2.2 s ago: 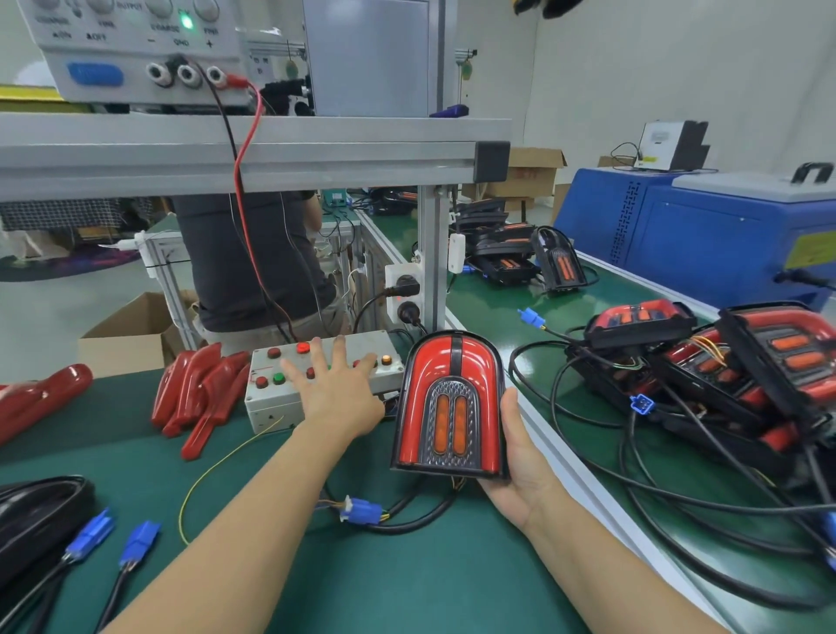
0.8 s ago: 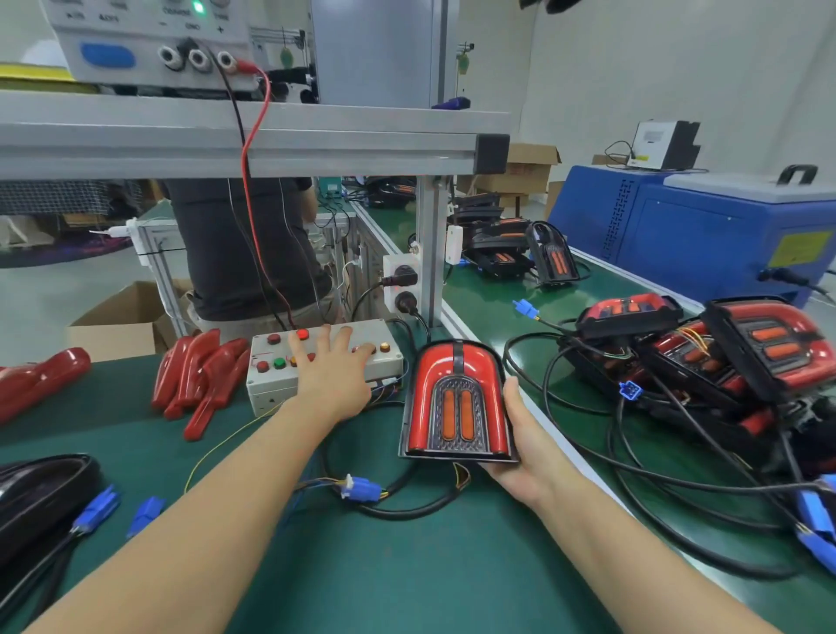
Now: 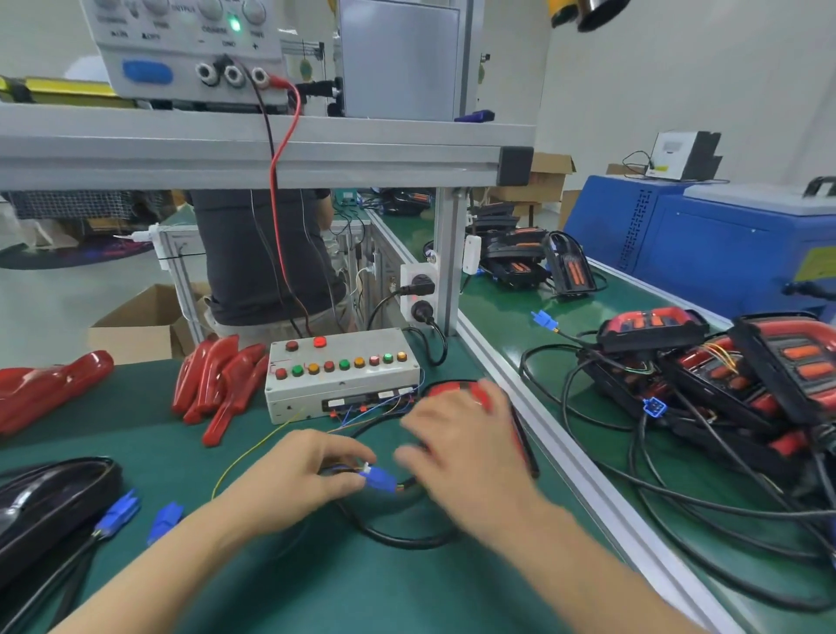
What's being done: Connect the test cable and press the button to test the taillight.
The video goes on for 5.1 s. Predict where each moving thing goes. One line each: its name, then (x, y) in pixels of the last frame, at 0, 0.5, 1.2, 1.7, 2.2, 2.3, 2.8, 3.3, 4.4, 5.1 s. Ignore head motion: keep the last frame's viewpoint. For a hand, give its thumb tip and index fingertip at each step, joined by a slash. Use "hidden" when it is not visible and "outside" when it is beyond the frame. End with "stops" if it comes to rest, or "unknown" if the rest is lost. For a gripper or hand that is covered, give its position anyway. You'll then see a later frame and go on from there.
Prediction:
red and black taillight with cable: (478, 416) (478, 416) (478, 416) (478, 416) (490, 428) (488, 429) (465, 407) (455, 386) (405, 323) (428, 367)
multicolored test cable with white plug: (355, 469) (332, 472) (335, 455) (417, 495) stops
left hand: (363, 480)/(380, 467) (341, 480)/(366, 469) (366, 467)/(373, 454) (413, 471)/(419, 396) (404, 425)/(416, 392) (414, 449)/(431, 427) (442, 470)/(444, 422) (416, 445)/(431, 410) (382, 379)/(399, 358) (393, 422)/(407, 390)
right hand: (399, 443)/(405, 432) (340, 512)/(368, 498) (352, 486)/(381, 486) (391, 411)/(393, 408) (518, 431)/(554, 451) (510, 432)/(541, 461) (490, 449)/(493, 417) (509, 379)/(474, 384) (479, 442)/(479, 438) (480, 442)/(480, 412)

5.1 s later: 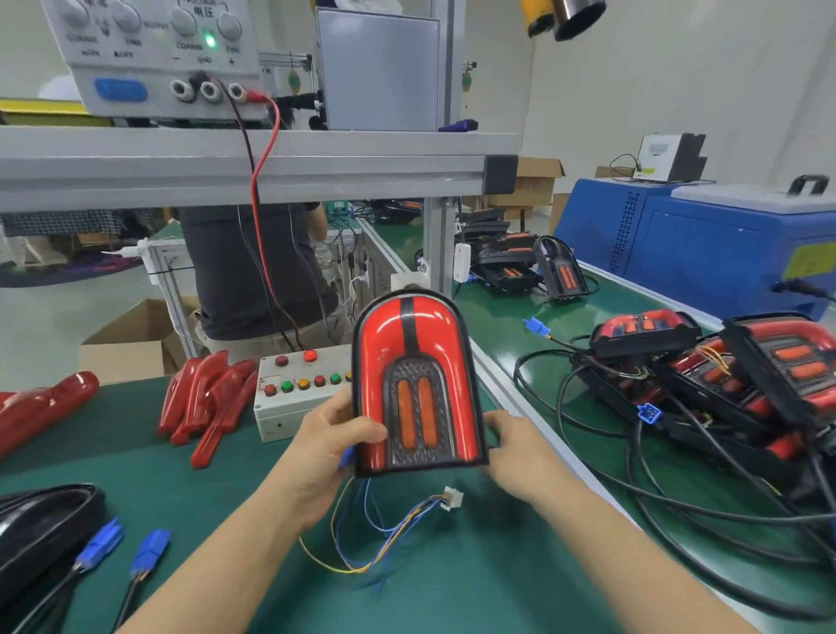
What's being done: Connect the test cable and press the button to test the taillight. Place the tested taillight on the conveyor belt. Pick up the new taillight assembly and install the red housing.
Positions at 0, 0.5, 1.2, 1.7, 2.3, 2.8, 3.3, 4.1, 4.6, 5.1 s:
red and black taillight with cable: (415, 383) (437, 400) (430, 416) (523, 304) (626, 265) (607, 309) (580, 319) stops
left hand: (384, 438)/(397, 404) (411, 443)/(420, 415) (426, 456)/(432, 429) unknown
right hand: (475, 454)/(474, 423) (528, 411)/(538, 390) (473, 445)/(468, 422) (564, 337)/(550, 333) (657, 253)/(670, 267) (647, 270)/(665, 286) (531, 418)/(502, 372) (690, 295)/(741, 290) (621, 316)/(586, 314) (393, 612)/(360, 566)

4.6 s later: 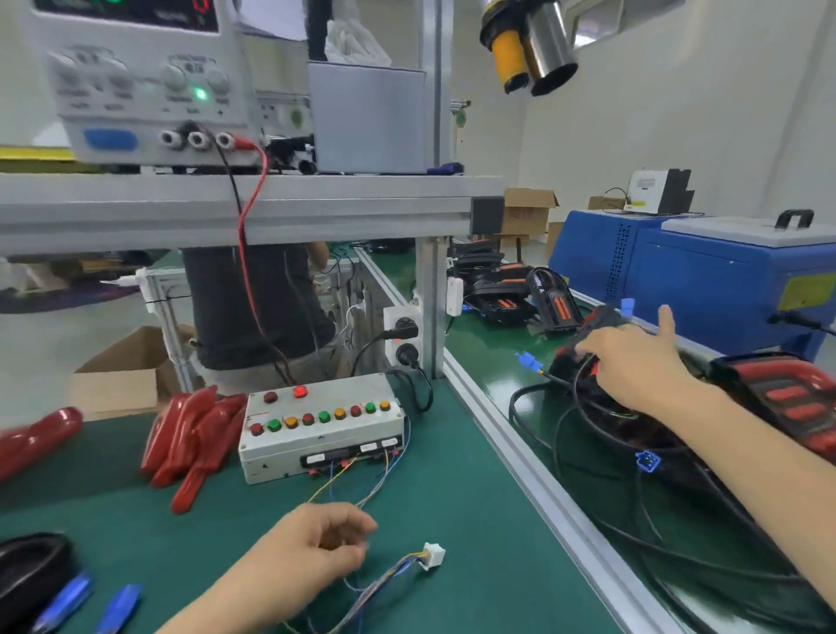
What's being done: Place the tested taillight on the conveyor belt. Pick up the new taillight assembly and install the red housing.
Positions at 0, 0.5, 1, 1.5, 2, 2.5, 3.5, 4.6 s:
black taillight assembly with orange strips: (29, 575) (29, 575) outside outside (161, 532) (235, 497) (349, 481) (444, 441)
left hand: (358, 556)/(377, 541) (174, 484)/(178, 423) outside/(11, 586) (144, 537)/(152, 493) (226, 591)/(258, 505) outside outside/(50, 552) outside/(209, 595)
right hand: (608, 354)/(573, 351) outside/(336, 632) (353, 627)/(279, 579) (199, 550)/(189, 537) (240, 496)/(199, 528) (296, 486)/(276, 484) (408, 452)/(388, 462) (482, 406)/(464, 409)

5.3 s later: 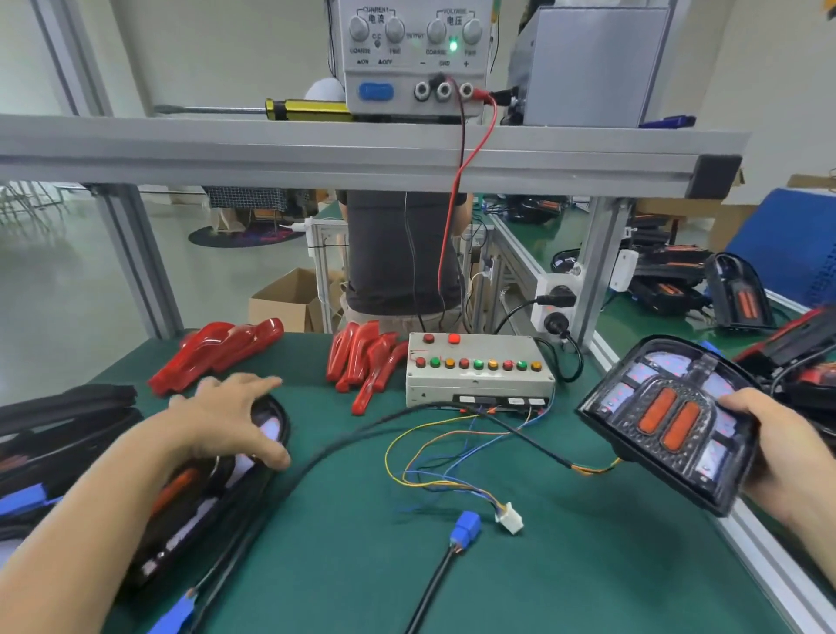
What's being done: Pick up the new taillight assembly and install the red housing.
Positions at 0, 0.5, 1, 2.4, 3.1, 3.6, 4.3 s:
black taillight assembly with orange strips: (673, 418) (644, 448) (619, 481) (574, 433) (550, 464) (556, 477) (551, 475)
black taillight assembly with orange strips: (202, 486) (171, 473) stops
left hand: (285, 464)/(284, 378) (341, 497)/(302, 479) (358, 371)/(354, 371) (435, 512)/(472, 500) (493, 478)/(505, 478) (386, 364)/(393, 382) (370, 363)/(374, 390)
right hand: (710, 400)/(683, 394) (675, 414)/(659, 428) (646, 454)/(674, 474) (623, 405)/(598, 414) (581, 398)/(539, 422) (597, 434)/(545, 450) (588, 436)/(570, 467)

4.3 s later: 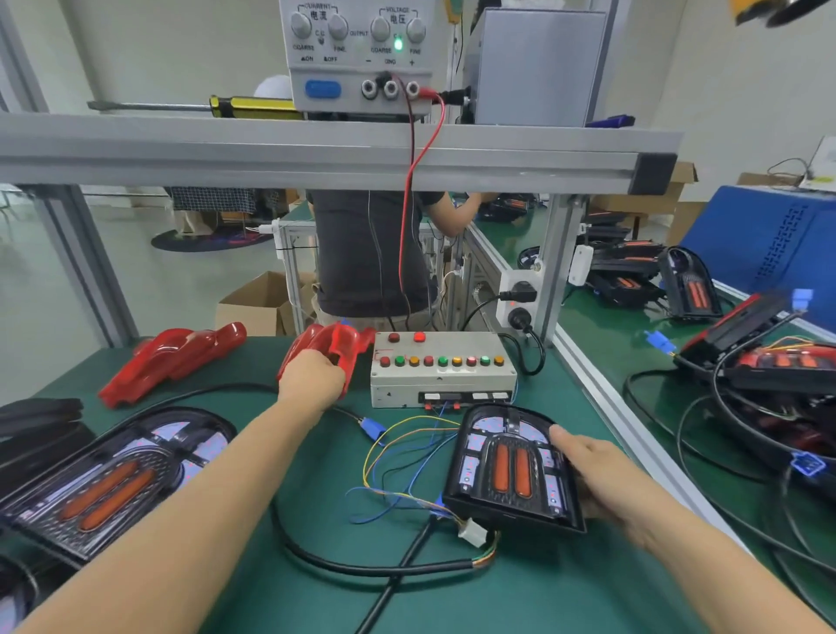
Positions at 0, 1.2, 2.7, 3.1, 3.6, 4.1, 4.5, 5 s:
black taillight assembly with orange strips: (513, 467) (517, 473) (463, 413) (484, 423) (484, 435) (491, 438) (492, 432) (530, 441)
curved red housing piece: (342, 350) (548, 427) (429, 419) (445, 431) (444, 441) (447, 443) (454, 444) (495, 435)
left hand: (334, 365)/(338, 391) (499, 419)/(498, 425) (425, 363)/(416, 355) (444, 375)/(439, 364) (433, 374)/(439, 375) (442, 378)/(448, 380) (448, 365)/(456, 364) (263, 336)/(252, 327)
right hand: (547, 427)/(532, 458) (530, 432)/(540, 449) (500, 476)/(496, 475) (473, 501)/(469, 468) (467, 537)/(464, 481) (458, 529)/(463, 488) (554, 439)/(552, 423) (571, 451)/(538, 454)

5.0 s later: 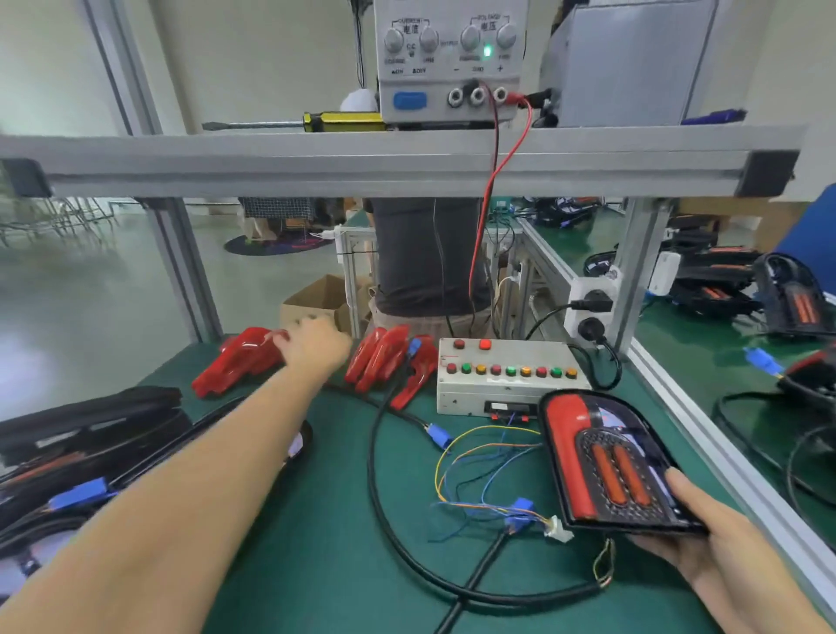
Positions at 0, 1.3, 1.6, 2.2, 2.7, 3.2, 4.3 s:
curved red housing piece: hidden hidden hidden hidden hidden (302, 357) (635, 379)
bunch of red housing pieces: (243, 359) (273, 344) (273, 346) (316, 358) (325, 361) (330, 367) (310, 376)
left hand: (335, 337)/(324, 328) (266, 378)/(256, 341) (260, 384)/(263, 350) (292, 397)/(308, 366) (290, 388)/(310, 367) (294, 374)/(290, 371) (549, 372)/(546, 369)
right hand: (659, 475)/(621, 476) (645, 486)/(609, 496) (642, 484)/(609, 495) (640, 481)/(608, 485) (636, 478)/(606, 486) (634, 476)/(605, 489) (649, 437)/(644, 433)

